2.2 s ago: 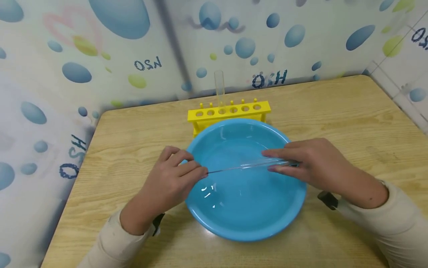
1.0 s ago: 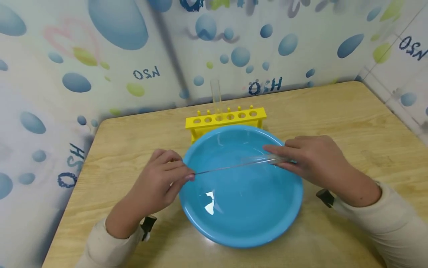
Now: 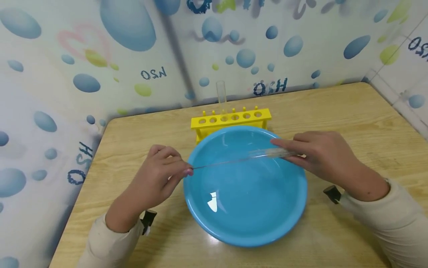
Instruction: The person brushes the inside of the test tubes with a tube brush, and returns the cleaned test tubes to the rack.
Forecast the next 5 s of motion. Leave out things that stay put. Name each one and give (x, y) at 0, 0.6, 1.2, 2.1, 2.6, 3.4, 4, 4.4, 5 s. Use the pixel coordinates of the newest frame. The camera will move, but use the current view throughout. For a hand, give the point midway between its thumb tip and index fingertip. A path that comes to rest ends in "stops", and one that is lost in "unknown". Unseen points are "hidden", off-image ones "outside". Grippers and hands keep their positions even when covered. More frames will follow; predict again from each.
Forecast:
wire test tube brush: (238, 160) (238, 158) (231, 153) (220, 167) (214, 170) (204, 168) (191, 176) (204, 191) (225, 188)
clear glass test tube: (280, 153) (285, 152) (283, 148) (287, 157) (286, 157) (291, 155) (292, 146) (310, 94) (293, 74)
left hand: (188, 174) (187, 170) (178, 168) (160, 184) (154, 186) (139, 186) (125, 190) (149, 194) (178, 187)
right hand: (273, 152) (280, 153) (276, 146) (275, 158) (278, 159) (280, 158) (285, 146) (299, 108) (275, 86)

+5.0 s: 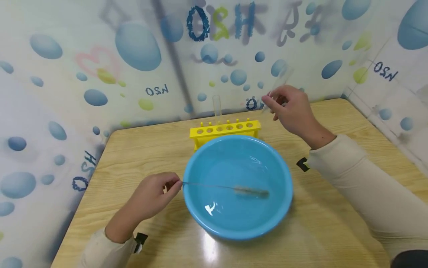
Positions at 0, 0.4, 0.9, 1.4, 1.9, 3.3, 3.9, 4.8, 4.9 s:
clear glass test tube: (276, 89) (264, 92) (250, 103) (250, 111) (249, 112) (252, 108) stops
clear glass test tube: (218, 115) (218, 115) (218, 115) (218, 115) (218, 115) (218, 115) (228, 110) (220, 106) (220, 105)
right hand: (262, 99) (253, 98) (243, 112) (241, 119) (242, 118) (210, 117) (220, 105) (213, 107) (213, 107)

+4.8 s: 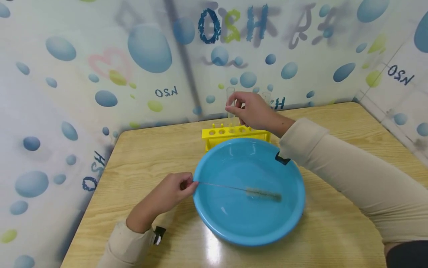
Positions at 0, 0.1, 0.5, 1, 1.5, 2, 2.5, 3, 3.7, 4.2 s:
wire test tube brush: (234, 188) (234, 188) (235, 188) (234, 188) (234, 187) (230, 184) (218, 174) (217, 159) (220, 159) (223, 162)
clear glass test tube: (231, 109) (231, 108) (236, 97) (270, 120) (288, 152) (290, 157) (297, 160) (299, 161) (302, 161) (303, 164)
left hand: (191, 189) (192, 189) (191, 188) (191, 187) (191, 186) (186, 183) (172, 171) (163, 164) (166, 165) (170, 167)
right hand: (224, 110) (224, 110) (228, 96) (266, 127) (282, 153) (274, 158) (278, 161) (280, 165) (279, 163) (280, 168)

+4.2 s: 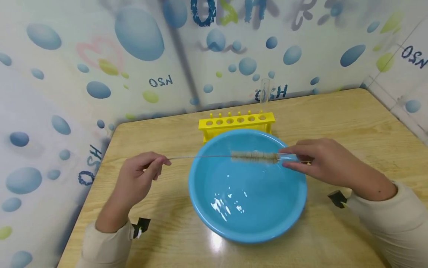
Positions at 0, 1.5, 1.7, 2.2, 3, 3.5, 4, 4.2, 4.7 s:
wire test tube brush: (219, 156) (228, 163) (230, 163) (233, 162) (239, 164) (243, 168) (248, 173) stops
clear glass test tube: (304, 158) (295, 158) (295, 159) (294, 159) (293, 162) (293, 163) (294, 168) stops
left hand: (163, 163) (174, 178) (176, 177) (180, 176) (187, 177) (190, 191) (199, 188) (197, 186) (190, 192)
right hand: (280, 162) (275, 156) (275, 158) (274, 159) (271, 162) (268, 163) (266, 170) stops

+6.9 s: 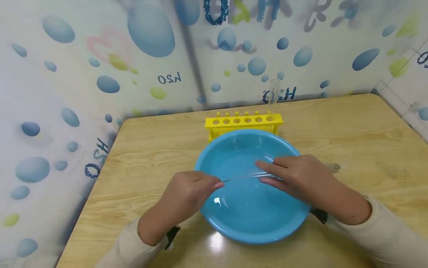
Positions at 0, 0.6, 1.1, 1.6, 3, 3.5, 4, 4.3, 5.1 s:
wire test tube brush: (269, 174) (274, 174) (274, 177) (276, 177) (270, 169) (269, 172) (263, 168) (262, 168) (264, 171)
clear glass test tube: (293, 172) (294, 170) (293, 174) (295, 173) (299, 164) stops
left hand: (219, 187) (222, 195) (224, 191) (221, 194) (211, 187) (211, 184) (203, 183) (205, 183) (205, 189)
right hand: (256, 174) (255, 175) (253, 179) (256, 178) (260, 168) stops

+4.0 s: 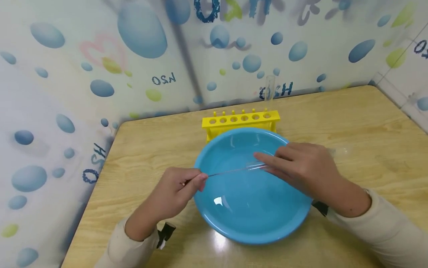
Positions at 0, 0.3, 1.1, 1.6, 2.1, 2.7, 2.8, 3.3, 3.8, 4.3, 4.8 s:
wire test tube brush: (259, 167) (259, 168) (261, 170) (256, 167) (247, 165) (242, 166) (242, 164) (233, 159) (229, 168) (217, 162) (218, 170)
left hand: (199, 185) (201, 184) (202, 191) (194, 189) (187, 184) (183, 181) (182, 180) (173, 175) (167, 188) (159, 180) (161, 187)
right hand: (256, 165) (258, 166) (258, 167) (261, 165) (265, 160) (266, 163) (269, 161) (266, 153) (263, 162) (268, 154) (268, 164)

